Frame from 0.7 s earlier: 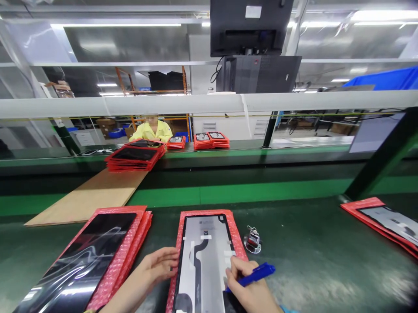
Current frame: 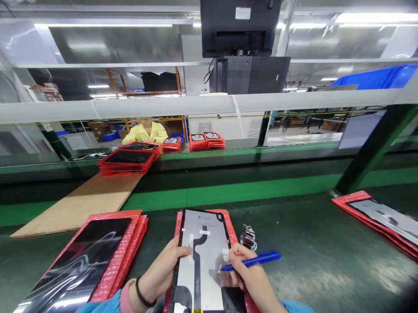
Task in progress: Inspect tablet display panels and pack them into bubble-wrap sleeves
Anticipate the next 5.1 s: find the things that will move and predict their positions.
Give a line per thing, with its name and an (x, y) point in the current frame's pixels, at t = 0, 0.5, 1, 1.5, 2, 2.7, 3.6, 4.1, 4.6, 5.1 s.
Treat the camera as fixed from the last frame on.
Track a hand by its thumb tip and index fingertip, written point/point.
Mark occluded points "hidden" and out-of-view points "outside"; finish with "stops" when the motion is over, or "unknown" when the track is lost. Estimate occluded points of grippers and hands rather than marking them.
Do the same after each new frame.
blue pen: (253, 261) (295, 243) (267, 218) (262, 224) (259, 218) (266, 233) (235, 242) (267, 242) (260, 240) (245, 249)
tablet display panel: (205, 263) (202, 231) (197, 214) (196, 210) (197, 198) (214, 209) (195, 200) (183, 213) (185, 217) (193, 220)
left hand: (197, 250)/(198, 239) (186, 208)/(181, 189) (178, 193)/(169, 177) (177, 193)/(166, 180) (186, 206)/(184, 200) (201, 236)/(210, 235) unknown
right hand: (229, 250)/(232, 266) (262, 205)/(246, 206) (236, 209)/(232, 198) (226, 214)/(224, 209) (234, 204)/(237, 184) (246, 228)/(233, 199) (216, 262)/(210, 196) (232, 230)/(228, 210) (227, 226)/(225, 229) (212, 250)/(216, 208)

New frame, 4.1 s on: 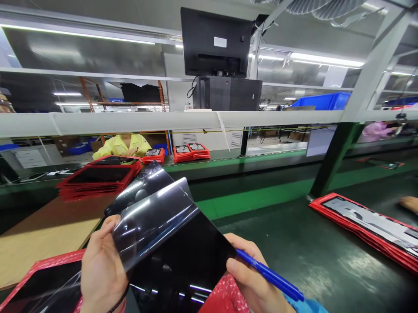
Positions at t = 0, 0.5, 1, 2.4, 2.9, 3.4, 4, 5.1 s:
blue pen: (268, 274) (259, 271) (244, 283) (287, 256) (276, 237) (269, 236) (267, 225) (264, 219)
tablet display panel: (170, 248) (172, 251) (182, 254) (210, 262) (220, 256) (210, 258) (214, 264) (214, 268)
right hand: (229, 264)/(221, 236) (223, 258)/(220, 260) (207, 292)/(208, 234) (256, 241)/(271, 234) (252, 231)/(261, 218) (240, 225)/(246, 215) (245, 225)/(247, 207) (244, 216)/(247, 205)

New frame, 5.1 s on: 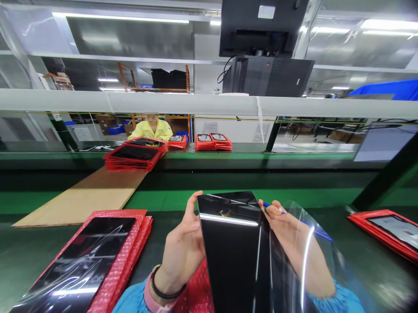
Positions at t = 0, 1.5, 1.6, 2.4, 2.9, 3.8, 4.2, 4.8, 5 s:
blue pen: (299, 221) (272, 279) (267, 278) (265, 270) (272, 292) (275, 300) (283, 295) (334, 273) (315, 255)
tablet display panel: (238, 254) (213, 269) (213, 269) (117, 276) (67, 287) (104, 241) stops
red bubble-wrap sleeve: (202, 271) (202, 271) (202, 271) (127, 276) (76, 285) (108, 240) stops
tablet display panel: hidden hidden hidden (220, 281) (220, 281) (220, 281) (225, 283) (229, 245) (224, 235)
left hand: (199, 223)/(199, 191) (181, 243)/(175, 234) (181, 249)/(177, 245) (111, 252)/(116, 228) (73, 241)/(72, 233) (183, 270)/(185, 260) (217, 283)/(211, 245) (207, 214)/(194, 191) (200, 207)/(185, 181)
right hand: (274, 213)/(278, 203) (252, 260)/(246, 251) (248, 265)/(242, 258) (251, 270)/(244, 258) (259, 273)/(247, 274) (240, 292)/(261, 310) (254, 277)/(255, 294) (281, 233)/(263, 228) (267, 230)/(254, 214)

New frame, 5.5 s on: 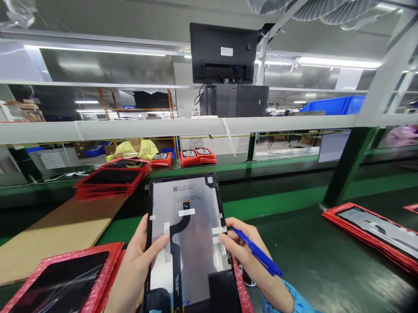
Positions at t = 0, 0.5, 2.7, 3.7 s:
blue pen: (256, 250) (262, 251) (278, 273) (277, 287)
tablet display panel: (191, 246) (187, 250) (211, 240) (165, 254)
left hand: (169, 226)/(157, 204) (166, 229)/(159, 206) (165, 227)/(163, 229) unknown
right hand: (218, 236)/(220, 237) (229, 236)/(224, 226) (249, 271)/(230, 222) (232, 273)/(222, 247)

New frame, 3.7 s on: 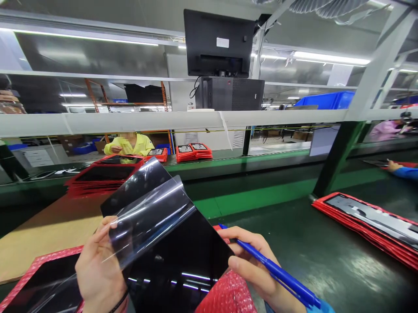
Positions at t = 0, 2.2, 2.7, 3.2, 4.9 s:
blue pen: (273, 268) (285, 245) (277, 230) (262, 221) (275, 232)
tablet display panel: (167, 243) (205, 249) (221, 245) (212, 250) (217, 249)
right hand: (231, 258)/(221, 235) (255, 237)/(267, 240) (252, 220)/(260, 209) (237, 216)/(244, 207) (242, 217)/(255, 208)

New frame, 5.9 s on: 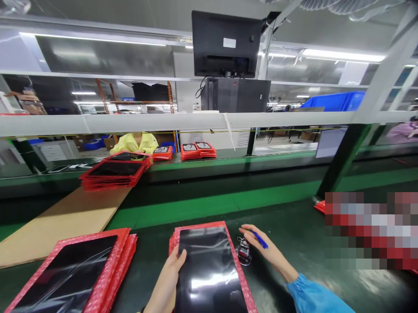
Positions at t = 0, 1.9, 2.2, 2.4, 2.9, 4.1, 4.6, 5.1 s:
blue pen: (259, 238) hidden (256, 295) (258, 299) (256, 304) (296, 287) (293, 267) (273, 241)
tablet display panel: hidden outside outside (77, 263) stops
red bubble-wrap sleeve: (210, 267) outside (54, 311) (83, 259) stops
tablet display panel: hidden (202, 282) (202, 282) (202, 282) (202, 282) (207, 268) (212, 247) (196, 230)

